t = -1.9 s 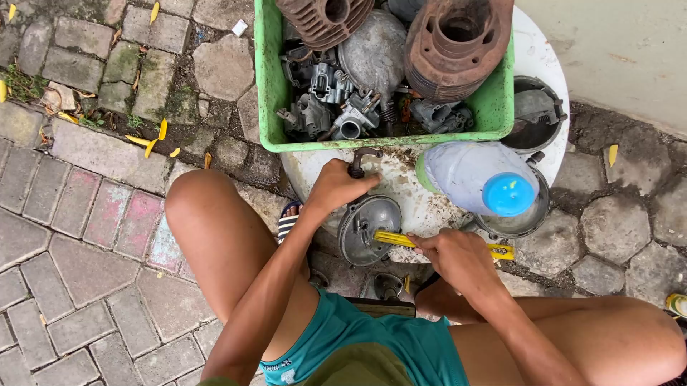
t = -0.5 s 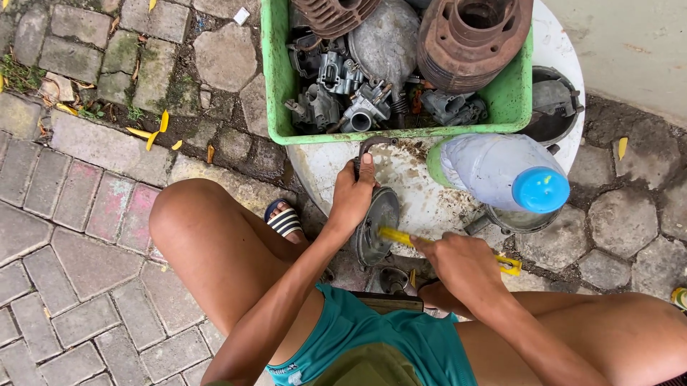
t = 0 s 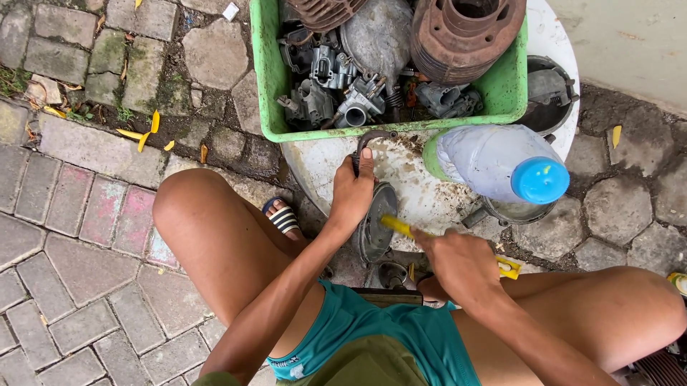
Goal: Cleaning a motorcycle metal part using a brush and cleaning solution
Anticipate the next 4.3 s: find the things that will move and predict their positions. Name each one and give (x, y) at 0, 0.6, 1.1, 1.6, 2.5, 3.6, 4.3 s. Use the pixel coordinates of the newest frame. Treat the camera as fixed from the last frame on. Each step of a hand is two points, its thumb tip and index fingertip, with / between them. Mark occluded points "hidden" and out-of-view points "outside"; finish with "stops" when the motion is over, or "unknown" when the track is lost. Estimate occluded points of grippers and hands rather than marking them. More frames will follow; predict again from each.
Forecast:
yellow wire brush: (449, 246) (452, 229) (451, 228) (447, 237) (416, 247) (423, 208) (450, 233)
left hand: (366, 152)/(373, 173) (371, 151)/(377, 171) (368, 152)/(377, 172) (352, 156)/(364, 178) (313, 185)/(324, 192) (324, 246)/(341, 255) (377, 240)/(370, 265)
right hand: (433, 252)/(419, 241) (438, 224)/(421, 216) (433, 221)/(419, 212) (426, 239)/(419, 232) (387, 248)/(411, 215) (416, 213)/(406, 191) (446, 245)/(430, 220)

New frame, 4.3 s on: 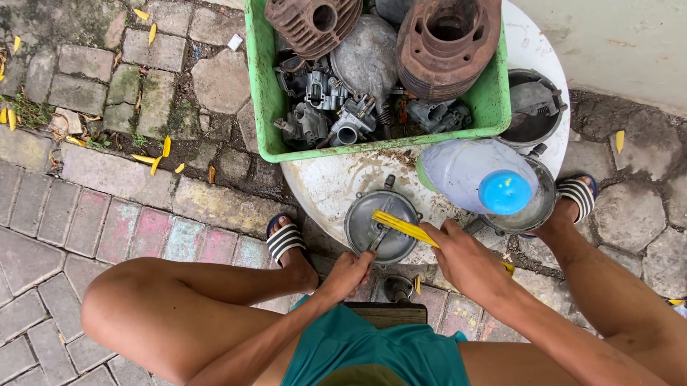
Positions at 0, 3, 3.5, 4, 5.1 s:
round gray metal clutch cover with lever: (381, 226) (391, 202) (387, 211) (391, 222) (395, 229)
yellow wire brush: (442, 242) (458, 249) (457, 242) (447, 231) (429, 239)
left hand: (375, 252)/(369, 277) (375, 232)/(353, 252) (372, 231)/(348, 252) (372, 239)/(363, 265) (378, 255)/(374, 277)
right hand: (439, 255)/(423, 230) (467, 234)/(453, 224) (477, 235)/(441, 228) (439, 241)/(418, 217) (439, 243)/(401, 226)

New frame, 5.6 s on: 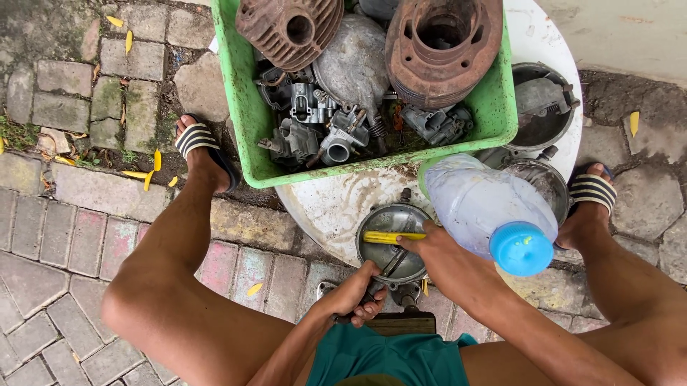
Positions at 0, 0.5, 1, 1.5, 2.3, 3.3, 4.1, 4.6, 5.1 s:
round gray metal clutch cover with lever: (395, 242) (387, 237) (375, 225) (373, 219) (360, 242) (368, 250) stops
yellow wire brush: (435, 240) (433, 239) (409, 238) (417, 247) (436, 255) (453, 252) (445, 268) (445, 273) (445, 256)
left hand: (379, 269)/(376, 294) (325, 248)/(360, 254) (328, 255)/(338, 235) (322, 223)/(336, 226) (357, 188)/(357, 212) (366, 190)/(368, 213) stops
right hand: (446, 255)/(402, 235) (449, 260)/(405, 229) (422, 258)/(398, 230) (416, 259)/(398, 233) (433, 264)/(405, 255) (445, 264)/(420, 252) (438, 276)/(420, 268) (439, 272)/(425, 270) (436, 264)/(418, 259)

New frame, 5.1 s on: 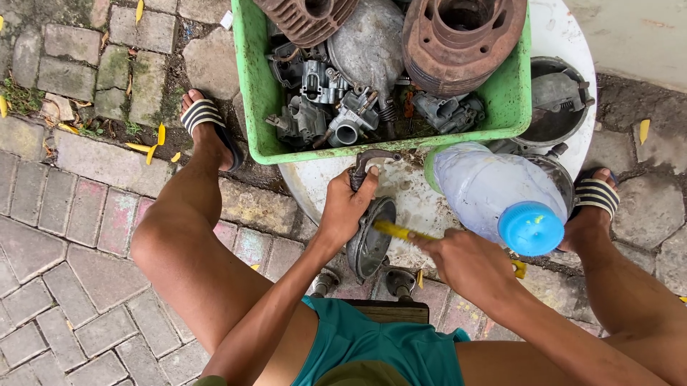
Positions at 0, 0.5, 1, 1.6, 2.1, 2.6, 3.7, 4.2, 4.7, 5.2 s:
yellow wire brush: (449, 248) (436, 261) (425, 272) (448, 259) (453, 243) (458, 240) (453, 257) (456, 259) (455, 267) (445, 277)
right hand: (439, 255)/(421, 250) (423, 265)/(414, 262) (413, 276)/(398, 261) (437, 255)/(417, 250) (451, 249)/(421, 233) (460, 248)/(420, 216) (438, 267)/(420, 257) (440, 267)/(427, 271) (437, 270)/(427, 273) (433, 280)/(426, 283)

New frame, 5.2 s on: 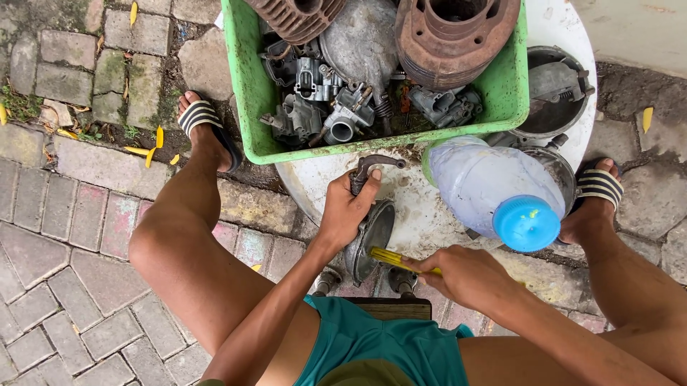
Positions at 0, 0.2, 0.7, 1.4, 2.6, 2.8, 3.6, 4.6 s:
round gray metal clutch cover with lever: (369, 240) (369, 239) (367, 238) (368, 238) (377, 268) (372, 266) (371, 257) (403, 255)
yellow wire brush: (442, 271) (446, 262) (449, 245) (450, 250) (464, 245) (470, 253) (457, 274) (475, 253)
left hand: (376, 175)/(375, 197) (374, 173)/(372, 196) (375, 171)/(372, 195) (369, 164)/(367, 189) (371, 187)/(380, 189) (370, 183)/(377, 187) (364, 175)/(365, 207) (355, 185)/(367, 205)
right hand: (430, 275)/(423, 278) (431, 261)/(422, 266) (442, 253)/(419, 248) (431, 252)/(413, 241) (465, 247)/(430, 227) (467, 254)/(431, 230) (429, 277)/(428, 267) (442, 257)/(439, 237)

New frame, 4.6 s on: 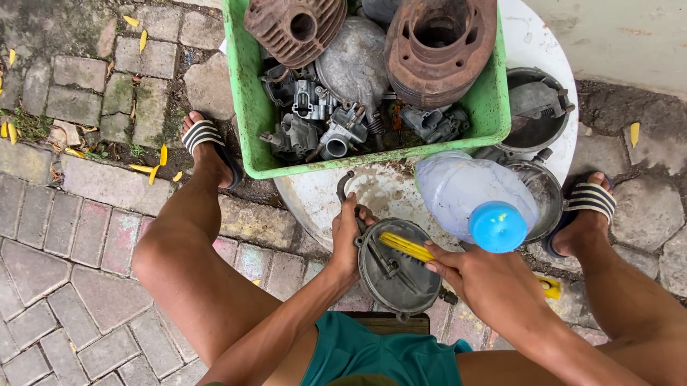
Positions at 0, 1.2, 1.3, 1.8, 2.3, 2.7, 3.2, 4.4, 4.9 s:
round gray metal clutch cover with lever: (398, 266) (387, 241) (383, 237) (382, 235) (385, 235) (383, 237) stops
yellow wire brush: (468, 264) (424, 265) (439, 260) (429, 250) (429, 245) (432, 247) (426, 253) (433, 244) (447, 246)
left hand: (351, 198)/(363, 218) (329, 202)/(347, 217) (325, 198)/(343, 213) (327, 196)/(345, 209) (333, 194)/(345, 210) (340, 195)/(342, 209) (336, 196)/(339, 209) (335, 200)/(341, 213) (334, 203)/(338, 211)
right hand: (435, 267)/(433, 248) (410, 261)/(401, 250) (411, 262)/(402, 248) (408, 255)/(396, 237) (413, 247)/(402, 232) (413, 245)/(404, 236) (405, 243)/(399, 245) (414, 248)/(397, 221) (420, 251)/(405, 228)

